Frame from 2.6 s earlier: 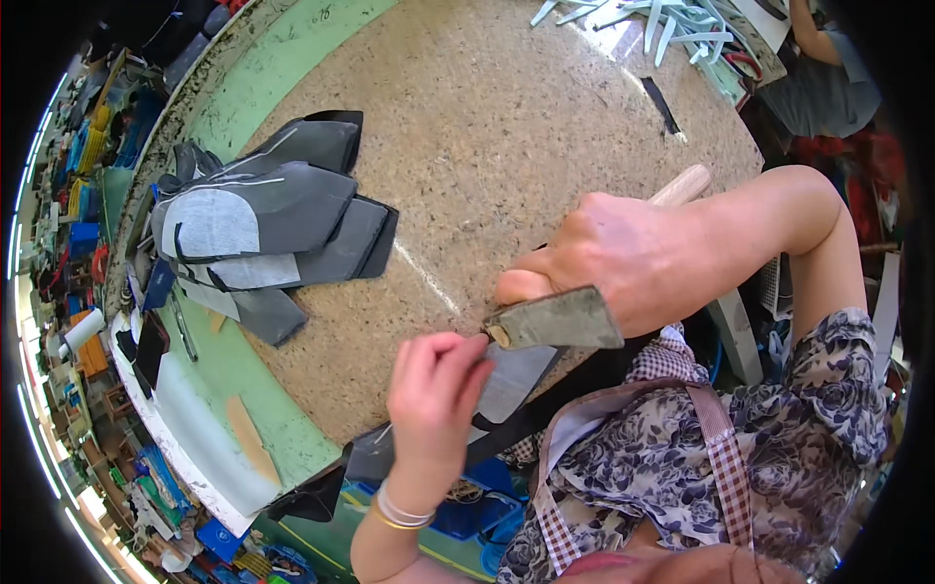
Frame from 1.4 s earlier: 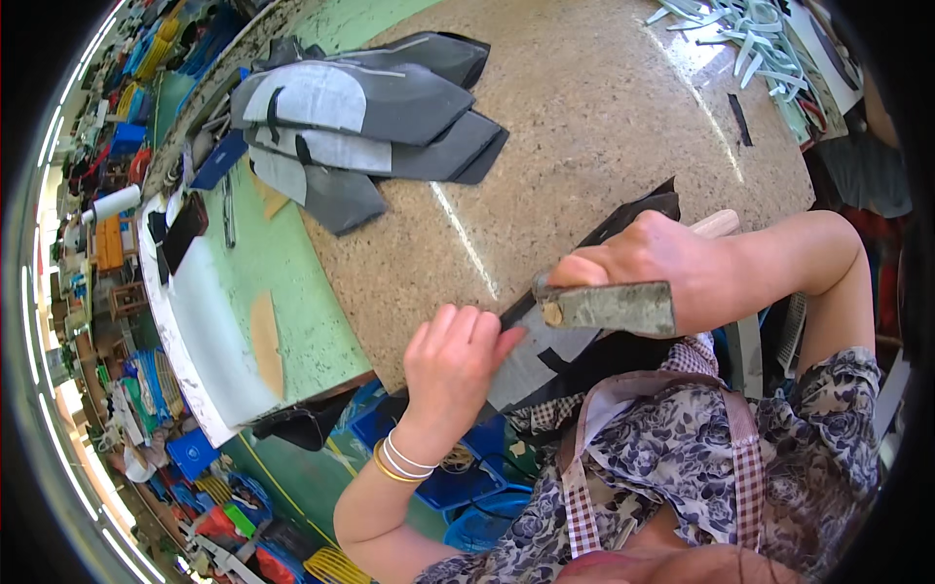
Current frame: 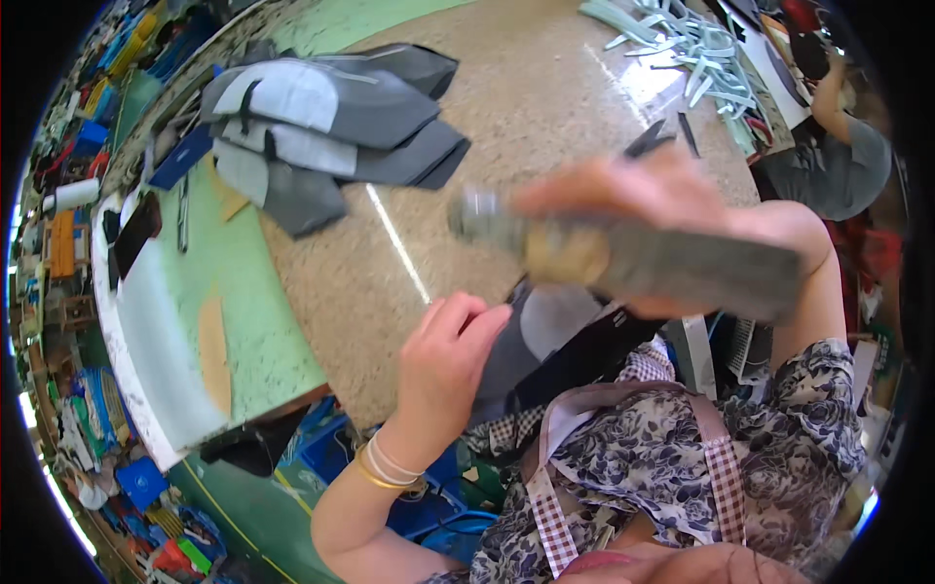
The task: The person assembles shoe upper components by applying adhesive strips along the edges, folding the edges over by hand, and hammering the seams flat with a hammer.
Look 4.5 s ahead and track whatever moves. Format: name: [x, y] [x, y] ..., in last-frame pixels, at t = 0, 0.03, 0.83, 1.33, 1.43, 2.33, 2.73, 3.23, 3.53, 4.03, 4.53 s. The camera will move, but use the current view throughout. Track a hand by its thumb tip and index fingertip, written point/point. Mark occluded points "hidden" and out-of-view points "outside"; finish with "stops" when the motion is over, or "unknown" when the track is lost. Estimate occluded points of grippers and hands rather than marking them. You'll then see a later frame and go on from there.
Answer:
wooden-handled hammer: [621, 241] [609, 258] [575, 305] [608, 76] [599, 77] stops
black and grey shoe upper: [555, 321] [554, 320] [598, 255] [560, 278] [550, 288] [540, 293] [540, 293] [540, 293] [540, 293] [552, 291] [541, 305]
pale blue adhesive strip: hidden hidden hidden hidden hidden [625, 50] [553, 120] [534, 334] [511, 298] [549, 273] [533, 286]
left hand: [507, 339]/[517, 319] [498, 334]/[510, 314] [482, 375]/[470, 344] [521, 358]/[553, 291] [506, 361]/[537, 304] [610, 23]/[604, 27] [521, 97]/[506, 60] [482, 353]/[475, 335] [454, 323]/[445, 317] [463, 331]/[506, 299] [455, 328]/[415, 302]
right hand: [556, 259]/[508, 206] [566, 282]/[524, 241] [552, 346]/[517, 310] [557, 87]/[544, 59] [597, 42]/[591, 21] [679, 41]/[673, 44] [712, 82]/[712, 28] [612, 306]/[597, 287] [584, 275]/[581, 260] [620, 239]/[625, 226] [558, 352]/[525, 315]

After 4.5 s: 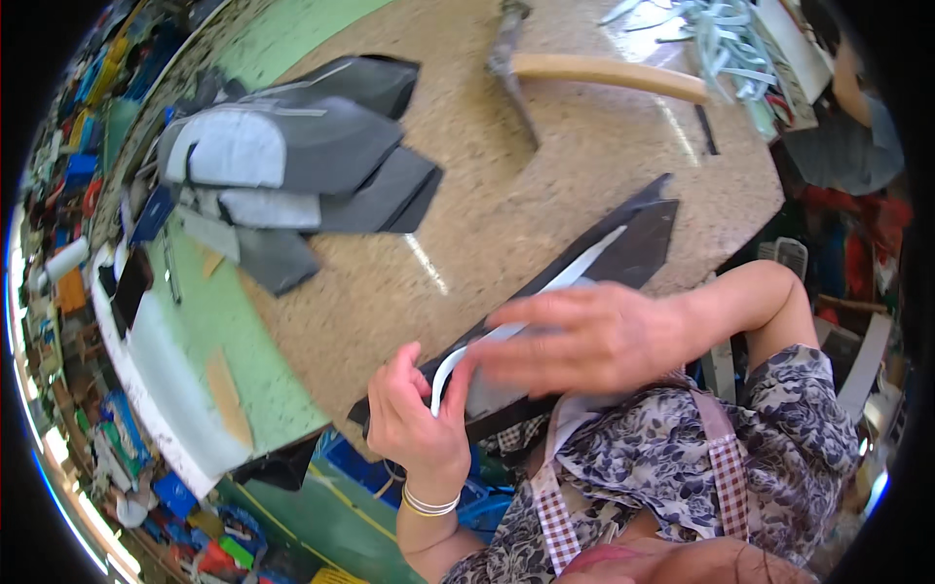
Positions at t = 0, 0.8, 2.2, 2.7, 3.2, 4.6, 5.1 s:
black and grey shoe upper: [533, 336] [504, 355] [545, 307] [540, 328] [537, 332] [526, 359] [507, 359]
pale blue adhesive strip: [523, 317] [486, 334] hidden hidden [446, 388] hidden hidden
left hand: [454, 362]/[410, 348] [463, 403]/[442, 385] [566, 347]/[561, 344] [598, 335]/[597, 303] [439, 432]/[356, 418] [513, 407]/[520, 371] [528, 420]/[538, 399]
right hand: [555, 381]/[517, 355] [556, 346]/[509, 320] [639, 287]/[616, 273] [648, 294]/[624, 222] [510, 389]/[463, 366] [587, 362]/[551, 355] [610, 356]/[568, 351]

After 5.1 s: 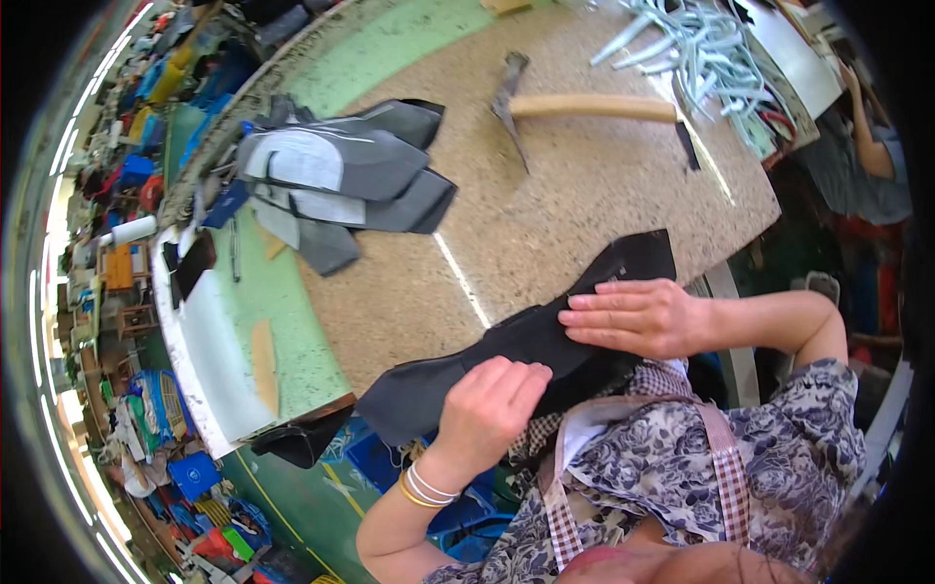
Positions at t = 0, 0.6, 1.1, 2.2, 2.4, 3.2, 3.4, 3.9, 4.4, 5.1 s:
black and grey shoe upper: [314, 161] [291, 165] [302, 169] [325, 155] [330, 152] [322, 171] [336, 151] [336, 156] [330, 169] [406, 241]
stack of grey shoe uppers: [336, 187] [314, 197] [315, 190] [346, 178] [351, 175] [345, 187] [352, 172] [350, 180] [343, 184] [325, 196]
smartphone in red case: [193, 266] [193, 266] [206, 257] [246, 305] [249, 284] [228, 282] stops
left hand: [538, 404]/[548, 383] [280, 223]/[275, 228] [219, 263]/[204, 238] [248, 293]/[223, 298] [262, 286]/[231, 300] [262, 223]/[237, 193] [270, 201]/[256, 167] [280, 211]/[258, 200] [265, 224]/[245, 217] [313, 304]/[305, 278]
right hand: [618, 350]/[578, 340] [309, 175]/[304, 114] [373, 177]/[351, 119] [347, 153]/[355, 131] [345, 151]/[357, 126] [343, 146]/[307, 138] [360, 118]/[327, 117] [291, 155]/[306, 139] [252, 201]/[291, 169] [257, 213]/[280, 189]

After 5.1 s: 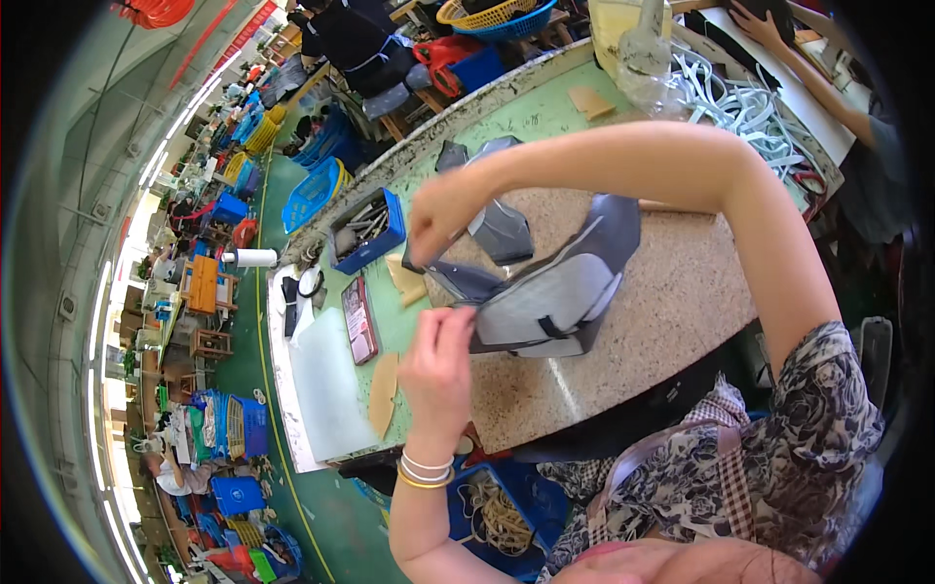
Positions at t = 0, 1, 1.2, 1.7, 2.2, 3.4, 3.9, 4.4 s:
wooden-handled hammer: [665, 206] [665, 206] [650, 206] [730, 279] [725, 294] [724, 286] [711, 286] [707, 309]
black and grey shoe upper: [548, 299] [577, 392] [594, 385] [650, 355] [656, 365] [654, 361] [653, 362] [644, 384]
stack of grey shoe uppers: [482, 263] [514, 236] stops
left hand: [472, 340]/[473, 318] [527, 392]/[525, 358] [602, 358]/[598, 320] [652, 338]/[656, 302] [652, 338]/[655, 312] [647, 331]/[657, 302] [649, 334]/[654, 316] [639, 346]/[644, 329]
right hand: [422, 268]/[435, 254] [582, 193]/[578, 179] [621, 224]/[597, 196] [704, 318]/[691, 290] [716, 322]/[690, 297] [709, 308]/[687, 288] [699, 304]/[688, 289] [699, 323]/[668, 294]

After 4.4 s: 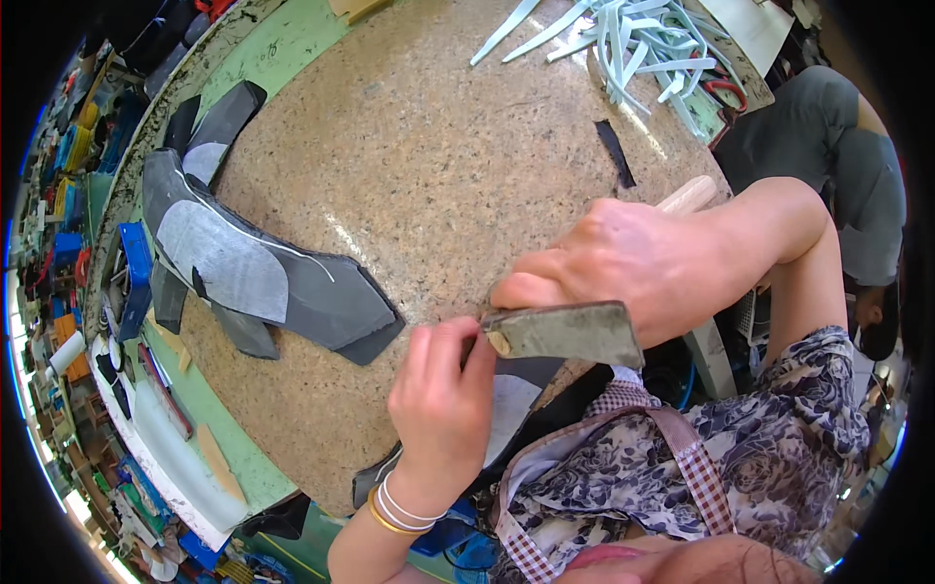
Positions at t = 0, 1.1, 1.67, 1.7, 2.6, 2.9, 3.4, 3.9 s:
wooden-handled hammer: [584, 289] [554, 354] [529, 423] [529, 423] [524, 372] [495, 405] [462, 353] [470, 137]
black and grey shoe upper: [500, 401] [497, 387] [498, 397] [497, 400] [513, 361] [516, 348] [498, 367] [479, 375]
left hand: [479, 351]/[481, 329] [466, 405]/[466, 378] [446, 450]/[438, 435] [440, 452]/[432, 441] [432, 431]/[437, 408] [426, 441]/[421, 423] [451, 452]/[399, 436] [453, 445]/[457, 412]
right hand: [574, 320]/[511, 284] [539, 372]/[516, 341] [504, 431]/[478, 401] [512, 429]/[485, 404] [498, 404]/[444, 378] [483, 434]/[437, 408] [441, 367]/[407, 355] [510, 15]/[504, 9]

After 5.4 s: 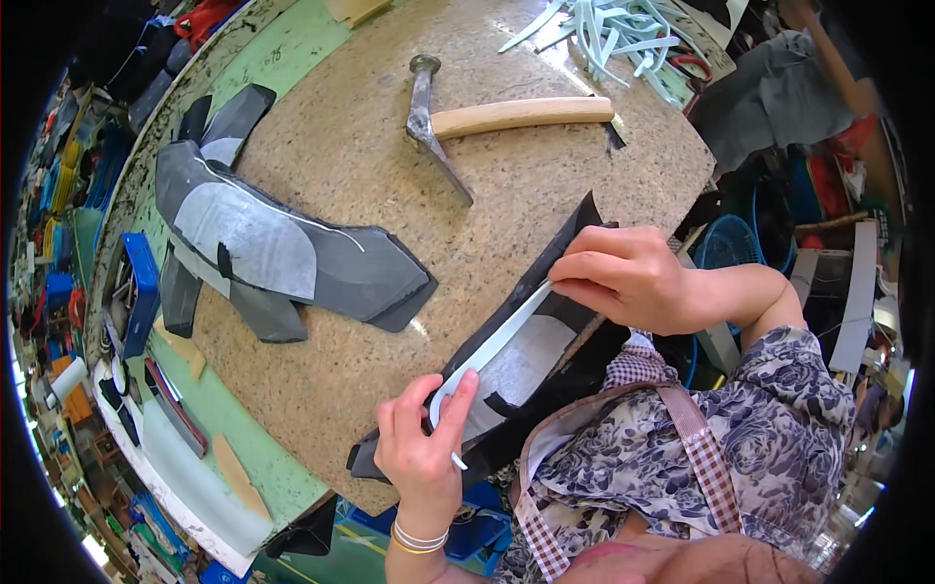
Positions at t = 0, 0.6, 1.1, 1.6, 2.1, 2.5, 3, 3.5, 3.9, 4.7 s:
black and grey shoe upper: [514, 355] [501, 358] [488, 390] [455, 382] [469, 349] [501, 348] [491, 370] [505, 356] [502, 323] [518, 331]
pale blue adhesive strip: [500, 339] [488, 341] [481, 369] [437, 357] [482, 321] [534, 274] hidden hidden hidden hidden
left hand: [451, 408]/[472, 374] [450, 397]/[412, 387] [414, 433]/[398, 430] [481, 436]/[466, 426] [433, 348]/[403, 330] [497, 394]/[497, 356] [528, 401]/[526, 391] [492, 423]/[488, 372] [397, 432]/[362, 394] [500, 451]/[452, 391]
right hand: [562, 286]/[561, 275] [543, 371]/[517, 360] [535, 400]/[502, 391] [517, 364]/[472, 346] [528, 379]/[491, 357] [580, 329]/[565, 308] [592, 313]/[570, 304] [600, 319]/[577, 234] [473, 390]/[433, 370] [515, 412]/[470, 394]

